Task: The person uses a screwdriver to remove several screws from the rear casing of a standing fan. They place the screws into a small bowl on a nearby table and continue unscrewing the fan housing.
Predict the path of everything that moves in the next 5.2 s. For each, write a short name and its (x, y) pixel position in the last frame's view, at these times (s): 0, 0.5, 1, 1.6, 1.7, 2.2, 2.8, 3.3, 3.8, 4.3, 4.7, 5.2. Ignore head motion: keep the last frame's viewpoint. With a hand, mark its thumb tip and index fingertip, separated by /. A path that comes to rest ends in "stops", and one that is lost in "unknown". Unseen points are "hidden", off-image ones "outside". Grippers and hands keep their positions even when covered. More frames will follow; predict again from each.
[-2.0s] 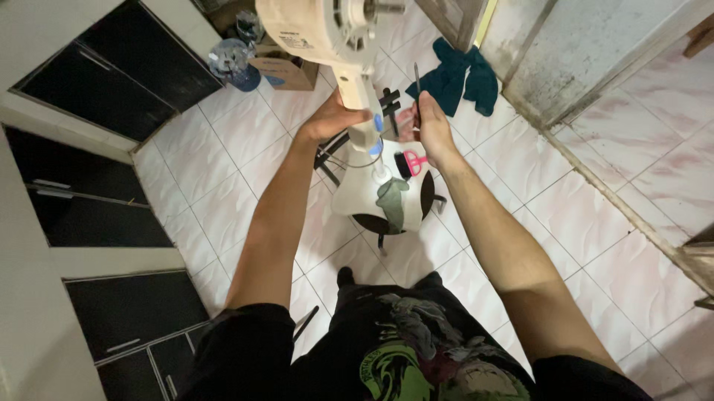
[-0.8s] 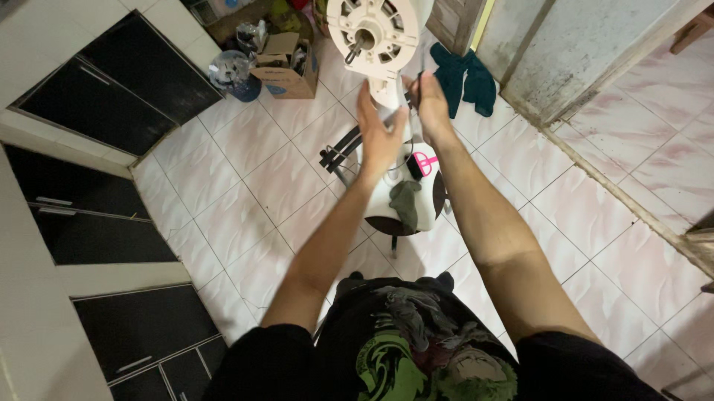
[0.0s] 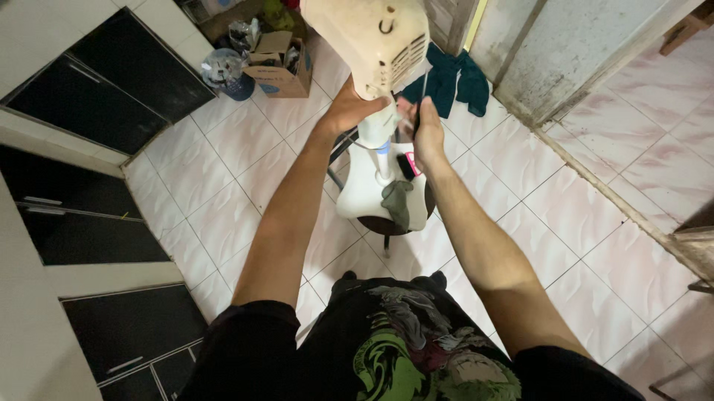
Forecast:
white standing fan: (376, 111) (379, 115) (381, 116) (381, 108) (381, 110) (431, 54) (431, 54) (431, 54) (399, 74) (407, 72) (424, 65) (405, 81)
black-handled screwdriver: (422, 102) (407, 103) (426, 110) (423, 124) (427, 129) (412, 148) (403, 161) (388, 177) stops
grey-green cloth: (396, 203) (396, 203) (396, 203) (396, 203) (396, 203) (396, 203) (396, 203) (396, 203) (396, 203) (396, 203) (418, 183) (447, 131)
left hand: (388, 99)/(379, 70) (387, 107)/(385, 86) (386, 113)/(376, 86) (379, 127)/(363, 89) (377, 127)/(360, 90) (367, 139)/(364, 114) (356, 146)/(362, 132) (368, 119)/(371, 102) (390, 86)/(388, 56) (393, 83)/(390, 61) (402, 80)/(397, 62) (390, 95)/(382, 81)
right hand: (429, 97)/(414, 109) (415, 95)/(400, 98) (438, 98)/(418, 111) (432, 119)/(417, 128) (434, 126)/(418, 132) (429, 193)/(431, 192) (409, 167)/(412, 159) (423, 161)/(428, 157) (403, 102)/(435, 74) (435, 150)/(443, 144) (416, 201)/(419, 197) (453, 143)/(457, 133)

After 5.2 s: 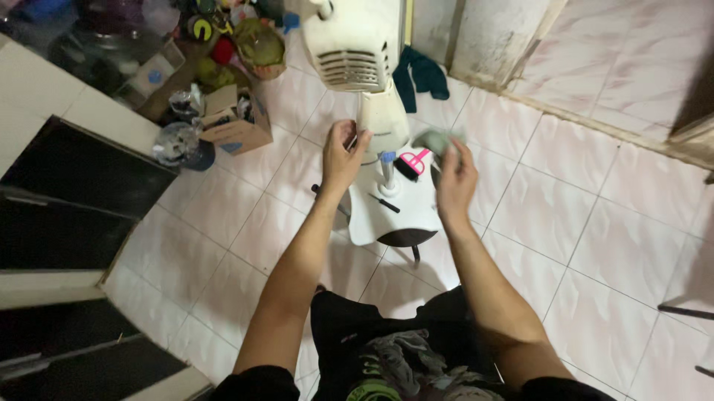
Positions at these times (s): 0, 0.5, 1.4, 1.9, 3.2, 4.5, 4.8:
white standing fan: (383, 117) (382, 121) (396, 162) (433, 164) (418, 163) (420, 167) (416, 173)
grey-green cloth: (436, 143) (393, 153) (411, 187) (420, 199) (378, 174) (386, 178) (439, 189)
left hand: (369, 133)/(356, 123) (372, 144)/(371, 133) (382, 177)/(385, 140) (415, 182)/(423, 150) (390, 159)/(409, 144) (397, 182)/(414, 155) (400, 191)/(419, 155)
right hand: (449, 152)/(448, 141) (381, 165)/(393, 136) (397, 182)/(432, 168) (410, 197)/(441, 182) (399, 158)/(438, 154) (415, 184)/(441, 173) (447, 173)/(449, 160)

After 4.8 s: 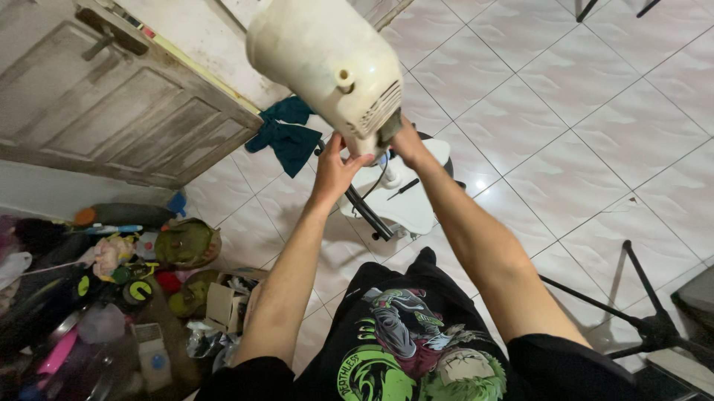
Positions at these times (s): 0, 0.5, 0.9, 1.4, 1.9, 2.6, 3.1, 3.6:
white standing fan: (363, 131) (356, 131) (358, 127) (369, 127) (382, 132) (385, 127) (391, 127) (391, 126)
grey-green cloth: (389, 128) (363, 153) (369, 148) (358, 153) (364, 166) (399, 151) (414, 142) (417, 142)
left hand: (372, 156)/(351, 125) (350, 158)/(351, 133) (356, 159)/(342, 132) (384, 177)/(359, 150) (375, 172)/(375, 159) (377, 162)/(382, 153) (378, 156)/(381, 144) (375, 167)/(381, 157)
right hand: (381, 118)/(374, 114) (371, 139)/(384, 109) (370, 147)/(386, 117) (380, 143)/(385, 119) (384, 164)/(393, 132) (381, 179)/(399, 151) (398, 170)/(401, 145) (405, 177)/(405, 150)

